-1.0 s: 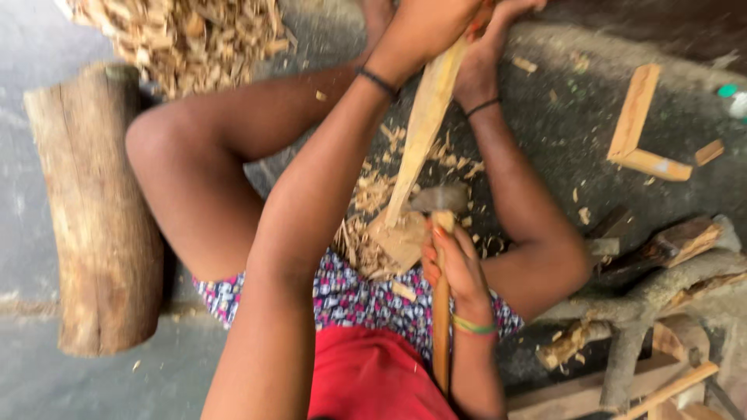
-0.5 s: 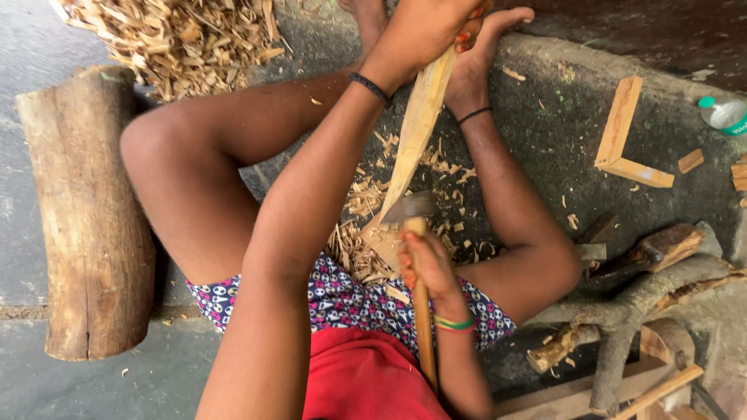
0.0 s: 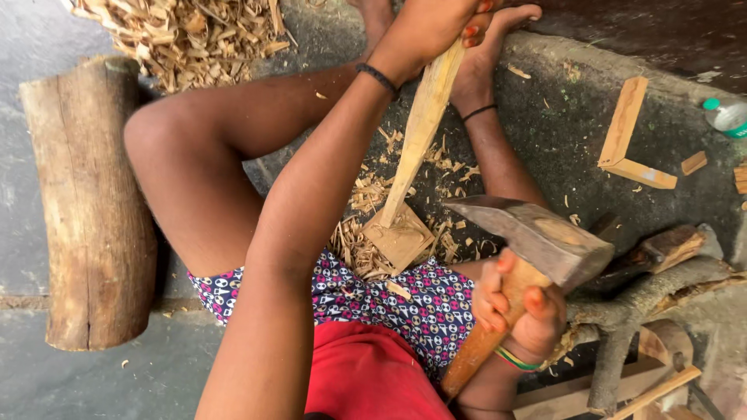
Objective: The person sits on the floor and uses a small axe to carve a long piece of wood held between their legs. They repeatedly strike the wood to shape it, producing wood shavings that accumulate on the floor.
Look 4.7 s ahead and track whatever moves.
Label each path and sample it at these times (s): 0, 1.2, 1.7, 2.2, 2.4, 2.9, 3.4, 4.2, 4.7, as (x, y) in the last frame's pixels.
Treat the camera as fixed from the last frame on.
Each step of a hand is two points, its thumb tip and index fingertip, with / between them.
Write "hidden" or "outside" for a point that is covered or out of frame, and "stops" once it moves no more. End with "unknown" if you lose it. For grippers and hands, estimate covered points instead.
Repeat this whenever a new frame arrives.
small axe with wooden handle: (519, 286) (435, 268) (440, 260) (482, 269) (475, 288) (481, 296) (503, 307) (459, 303) (532, 329)
long tapered wooden stick: (430, 103) (427, 106) (430, 101) (431, 106) (429, 110) (452, 126) (450, 137) (442, 142) (449, 148)
left hand: outside/(484, 16) (495, 1)/(490, 15) outside/(484, 11) outside/(492, 11) (486, 9)/(471, 40) (505, 64)/(488, 71) (503, 62)/(491, 82) (495, 58)/(489, 83) (498, 70)/(484, 102)
right hand: (530, 291)/(499, 266) (430, 240)/(421, 243) (435, 231)/(422, 231) (491, 237)/(472, 233) (486, 257)/(470, 257) (486, 266)/(473, 267) (512, 286)/(490, 278) (456, 271)/(443, 272) (543, 331)/(515, 309)

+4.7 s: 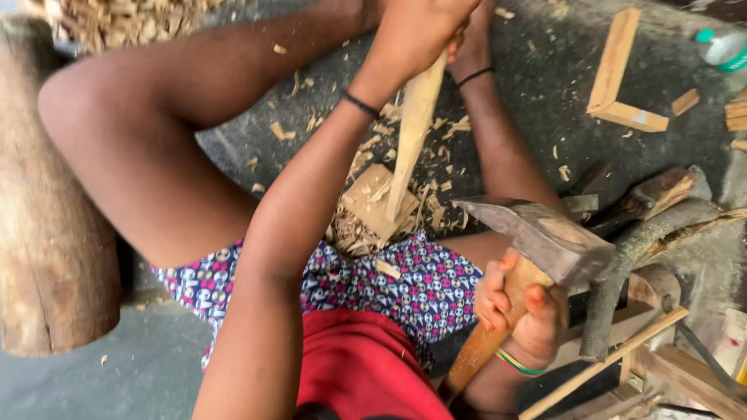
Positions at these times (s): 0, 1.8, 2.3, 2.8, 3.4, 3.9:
small axe with wooden handle: (519, 286) hidden (471, 271) (522, 268) (460, 259) (427, 254)
left hand: outside/(457, 37) outside/(477, 3) outside/(466, 9) outside/(469, 19) outside/(468, 27) unknown

